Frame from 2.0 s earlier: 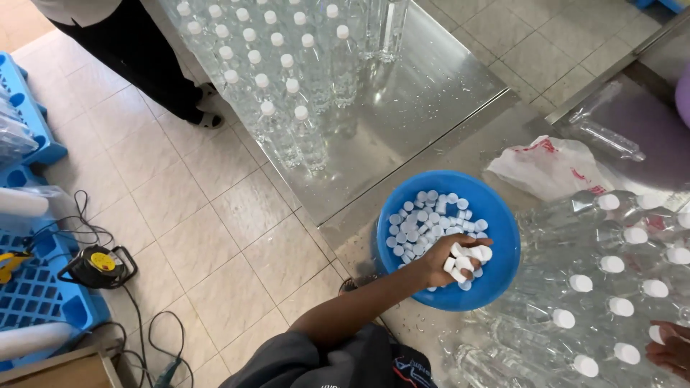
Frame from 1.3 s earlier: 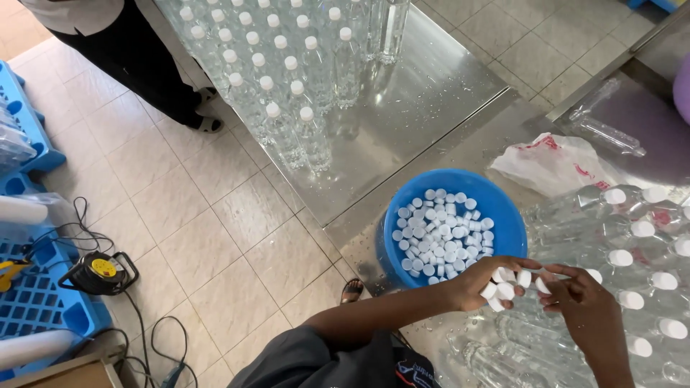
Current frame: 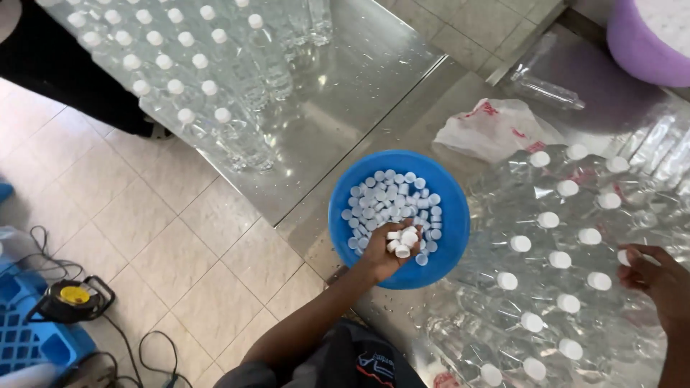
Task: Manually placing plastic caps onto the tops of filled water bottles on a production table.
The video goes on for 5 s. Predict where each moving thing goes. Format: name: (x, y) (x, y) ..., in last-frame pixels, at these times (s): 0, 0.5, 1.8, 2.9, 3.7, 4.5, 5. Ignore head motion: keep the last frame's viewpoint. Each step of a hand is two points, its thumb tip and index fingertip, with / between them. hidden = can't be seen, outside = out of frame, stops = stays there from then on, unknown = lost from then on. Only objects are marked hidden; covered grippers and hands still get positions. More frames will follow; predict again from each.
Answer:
handful of white bottle caps: (402, 241) (429, 239) (427, 238) (477, 248) (413, 234) (443, 280) (399, 254)
white bottle cap: (624, 257) hidden (636, 245) stops
white bottle cap: hidden hidden hidden (531, 234) (671, 172) hidden hidden
white bottle cap: hidden hidden hidden hidden hidden (476, 278) outside
left hand: (405, 225)/(411, 221) (434, 224)/(438, 216) (436, 220)/(446, 216) (499, 231)/(496, 229) (420, 216)/(425, 212) (474, 259)/(483, 287) (417, 246)/(433, 244)
right hand: (630, 249)/(623, 245) (544, 242)/(551, 225) (653, 208)/(649, 202) (520, 230)/(516, 221) (664, 169)/(651, 170) (484, 284)/(484, 261) outside

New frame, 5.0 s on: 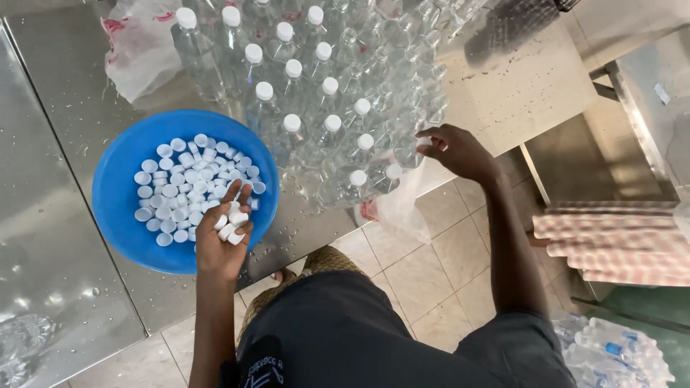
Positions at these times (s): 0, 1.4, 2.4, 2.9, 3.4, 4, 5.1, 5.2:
handful of white bottle caps: (231, 223) (381, 171) (348, 186) (370, 192) (273, 201) (354, 151) (303, 187) (300, 191)
white bottle cap: hidden hidden hidden (400, 165) (394, 86) (388, 85) (398, 77) (398, 77)
white bottle cap: hidden hidden hidden hidden hidden (343, 136) (355, 68) (354, 68)
left hand: (229, 203)/(238, 184) (373, 138)/(378, 130) (342, 155)/(347, 157) (387, 150)/(377, 139) (251, 188)/(266, 181) (352, 132)/(337, 115) (292, 177)/(284, 172) (284, 179)/(283, 176)
right hand: (420, 147)/(417, 131) (406, 134)/(394, 113) (388, 127)/(378, 111) (396, 173)/(381, 154) (389, 93)/(382, 83) (386, 90)/(377, 86) (350, 65)/(344, 68) (352, 67)/(344, 69)

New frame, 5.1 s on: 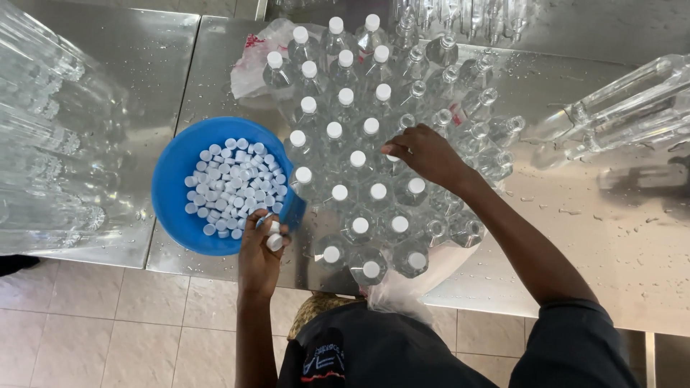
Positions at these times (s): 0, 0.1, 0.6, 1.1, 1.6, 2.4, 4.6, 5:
handful of white bottle caps: (274, 235) (272, 236) (319, 209) (342, 203) hidden hidden hidden hidden
handful of white bottle caps: hidden hidden hidden hidden hidden hidden (222, 161) (234, 170)
white bottle cap: hidden hidden (325, 190) (398, 129) (405, 120) (409, 113) stops
white bottle cap: hidden hidden hidden hidden (302, 213) (360, 184) hidden (421, 78)
left hand: (267, 222)/(266, 213) (262, 219)/(266, 215) (319, 189)/(326, 173) (352, 187)/(353, 162) (300, 206)/(296, 188) (372, 191)/(364, 161) (206, 143)/(225, 142) (235, 157)/(233, 148)
right hand: (382, 152)/(382, 150) (385, 154)/(383, 151) (389, 151)/(389, 137) (399, 132)/(396, 121) (409, 116)/(401, 113) (363, 194)/(359, 173) (287, 150)/(278, 131) (215, 185)/(222, 164)

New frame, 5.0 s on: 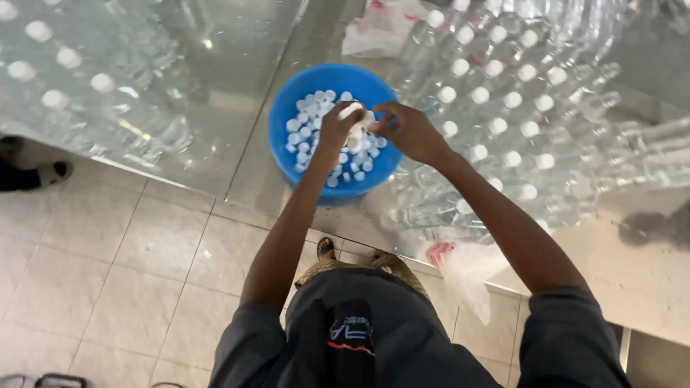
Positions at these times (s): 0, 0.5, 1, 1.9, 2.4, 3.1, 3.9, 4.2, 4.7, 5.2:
handful of white bottle caps: (355, 123) (354, 117) (323, 131) (409, 157) (454, 159) (471, 152) (512, 152) (538, 172) (525, 167) (516, 163)
white bottle cap: hidden hidden (591, 189) (568, 198) (565, 199) stops
white bottle cap: hidden hidden hidden hidden hidden (593, 166) (572, 176) (584, 173) stops
white bottle cap: hidden hidden hidden hidden hidden hidden hidden hidden (589, 123) (554, 134)
left hand: (366, 109)/(358, 101) (371, 107)/(366, 102) (332, 138)/(326, 125) (410, 135)/(405, 143) (460, 131)/(453, 130) (481, 128)/(474, 131) (523, 127)/(518, 133) (553, 146)/(551, 157) (538, 143)/(538, 146) (526, 140)/(527, 141)
right hand: (372, 126)/(374, 109) (393, 127)/(394, 108) (578, 196)/(596, 177) (567, 195)/(552, 193) (553, 176)/(559, 161) (581, 168)/(580, 160) (575, 172)/(568, 171) (588, 146)/(581, 134) (590, 117)/(582, 110) (556, 128)/(547, 131)

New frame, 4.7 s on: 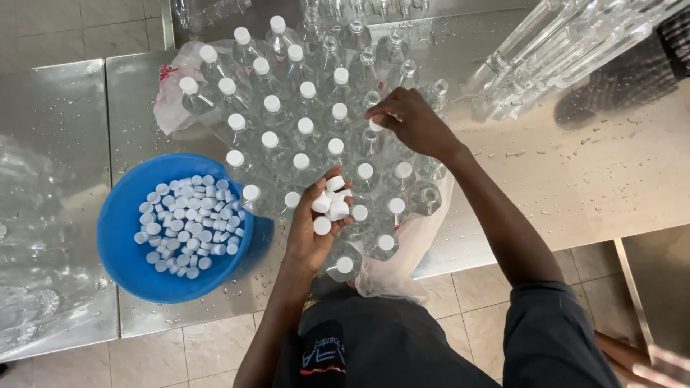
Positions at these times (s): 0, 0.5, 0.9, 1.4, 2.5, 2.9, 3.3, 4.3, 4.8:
handful of white bottle caps: (331, 204) (325, 199) (340, 195) (343, 202) (338, 191) (341, 196) (340, 204) (233, 217) (251, 209)
white bottle cap: hidden hidden hidden (348, 170) (372, 94) stops
white bottle cap: hidden hidden hidden hidden hidden hidden (335, 177) (335, 43) (334, 42)
left hand: (322, 180)/(340, 171) (316, 179)/(332, 167) (336, 172)/(351, 157) (342, 178)/(358, 167) (335, 168)/(350, 153) (340, 175)/(357, 163) (344, 181)/(358, 166) (235, 200)/(238, 180) (251, 189)/(258, 176)
right hand: (373, 117)/(364, 112) (369, 128)/(368, 130) (368, 128)/(366, 114) (347, 165)/(338, 164) (368, 100)/(368, 95) (353, 169)/(332, 160) (348, 182)/(337, 177) (333, 36)/(332, 44) (337, 33)/(326, 39)

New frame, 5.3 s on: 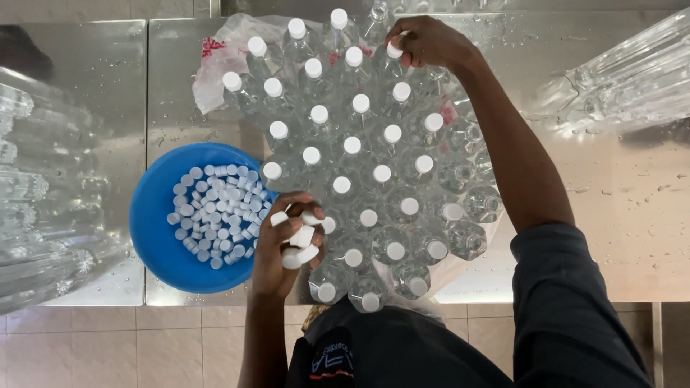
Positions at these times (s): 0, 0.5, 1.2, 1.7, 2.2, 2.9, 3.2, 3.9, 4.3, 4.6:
handful of white bottle caps: (299, 238) (323, 197) (288, 187) (266, 194) (294, 198) (401, 243) (423, 268) (393, 251) (407, 259) (419, 269)
white bottle cap: hidden (336, 166) (344, 96) outside (379, 7) (391, 11) stops
white bottle cap: hidden hidden hidden hidden (302, 183) (425, 231) (446, 253) (483, 238) (482, 235) hidden
white bottle cap: hidden hidden hidden hidden hidden hidden hidden (408, 227) (434, 235) (457, 254)
left hand: (300, 222)/(308, 200) (323, 173)/(333, 151) (279, 161)/(290, 130) (253, 176)/(260, 165) (290, 177)/(293, 169) (412, 218)/(408, 209) (442, 243)/(435, 230) (401, 223)/(411, 217) (429, 239)/(436, 221) (443, 252)/(450, 238)
right hand: (400, 42)/(389, 46) (340, 163)/(321, 150) (359, 105)/(340, 85) (373, 8)/outside outside/(377, 4) (435, 236)/(435, 223) (440, 265)/(448, 239) (479, 237)/(470, 225) (482, 238)/(473, 229) (456, 268)/(468, 226)

